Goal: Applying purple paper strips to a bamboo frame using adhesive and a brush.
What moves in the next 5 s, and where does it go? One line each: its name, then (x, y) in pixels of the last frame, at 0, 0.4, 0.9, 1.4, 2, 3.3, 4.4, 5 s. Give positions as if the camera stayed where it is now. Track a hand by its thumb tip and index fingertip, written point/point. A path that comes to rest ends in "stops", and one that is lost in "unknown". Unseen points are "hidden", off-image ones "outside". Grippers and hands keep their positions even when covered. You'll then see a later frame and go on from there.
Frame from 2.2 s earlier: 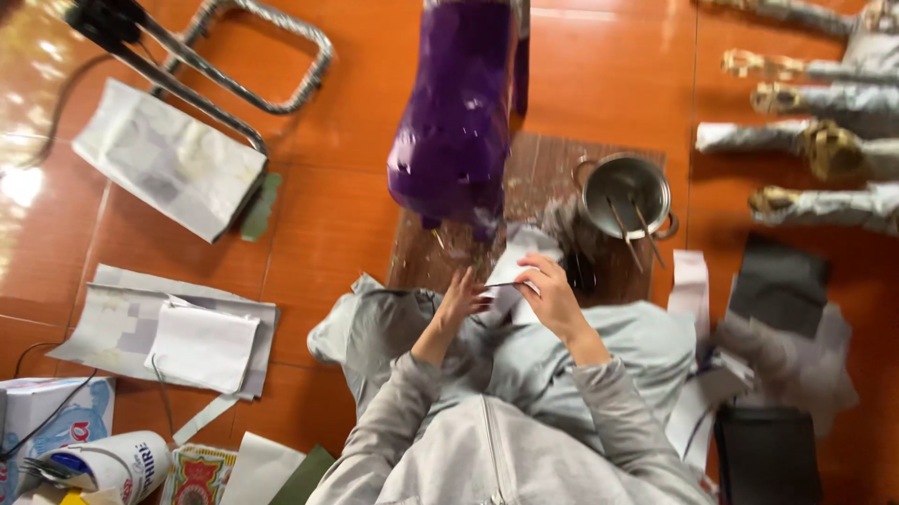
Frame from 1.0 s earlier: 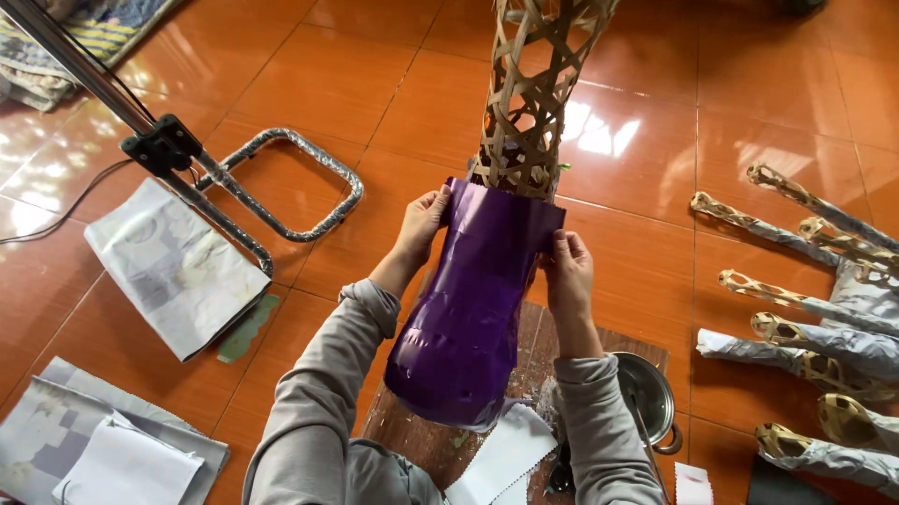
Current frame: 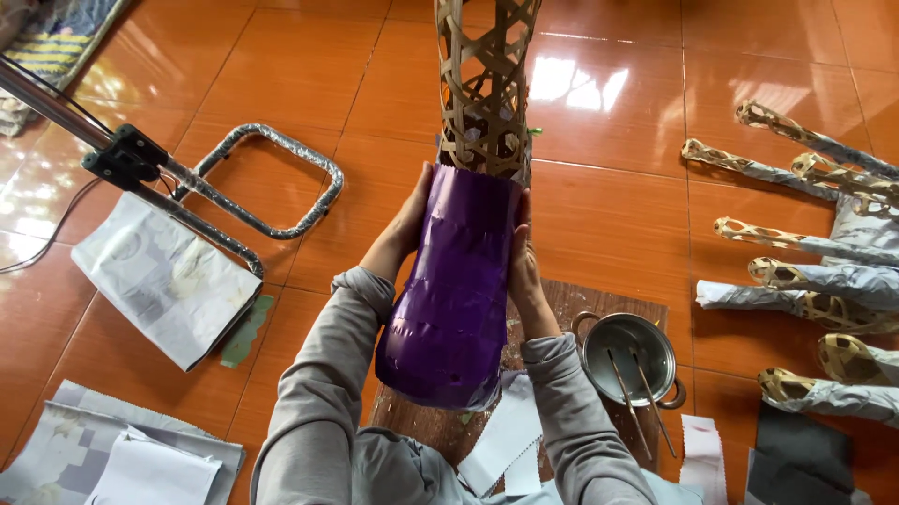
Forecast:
woven bamboo horse frame partly covered in purple paper: (471, 210) (463, 216) (382, 278) (376, 292) (370, 295) (370, 295) (380, 285) (405, 257)
purple paper strip: (475, 194) (467, 213) (390, 271) (373, 276) (372, 278) (373, 285) (383, 279) (405, 256)
left hand: (423, 163)/(461, 178) (422, 181)/(460, 189) unknown
right hand: (525, 226)/(529, 188) (517, 241)/(519, 206) (443, 293)/(444, 240) (436, 297)/(420, 241) (442, 310)/(428, 243) (438, 310)/(425, 251) (454, 293)/(465, 230) (462, 289)/(459, 244)

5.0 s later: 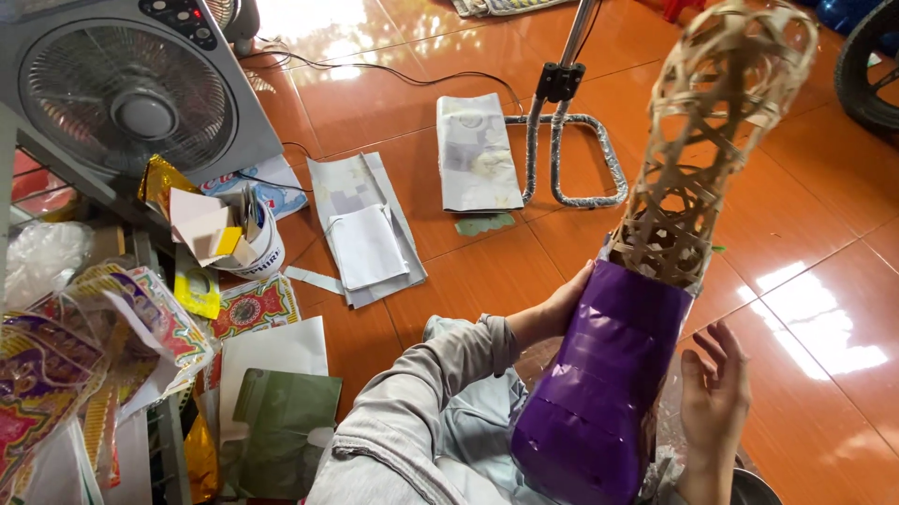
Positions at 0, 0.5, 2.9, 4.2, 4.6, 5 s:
woven bamboo horse frame partly covered in purple paper: (639, 297) (662, 293) hidden (765, 339) stops
purple paper strip: (636, 297) (655, 300) hidden hidden hidden hidden
left hand: (592, 261)/(630, 282) (599, 262)/(630, 270) (521, 341)/(519, 340) (517, 336)/(516, 338) stops
right hand: (690, 350)/(720, 325) (722, 323)/(808, 278) unknown

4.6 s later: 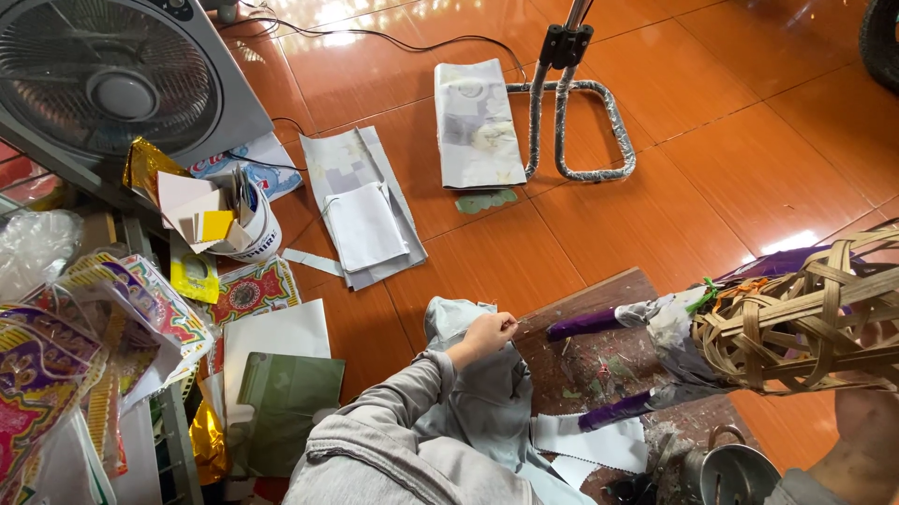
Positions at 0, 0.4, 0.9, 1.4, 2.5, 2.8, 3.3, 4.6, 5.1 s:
left hand: (517, 325)/(516, 328) (517, 325)/(515, 328) (516, 327)/(514, 329) (514, 315)/(516, 319) (506, 312)/(504, 312) (506, 311)/(504, 312) (505, 311)/(502, 312) (509, 316)/(508, 316) (510, 318)/(508, 320)

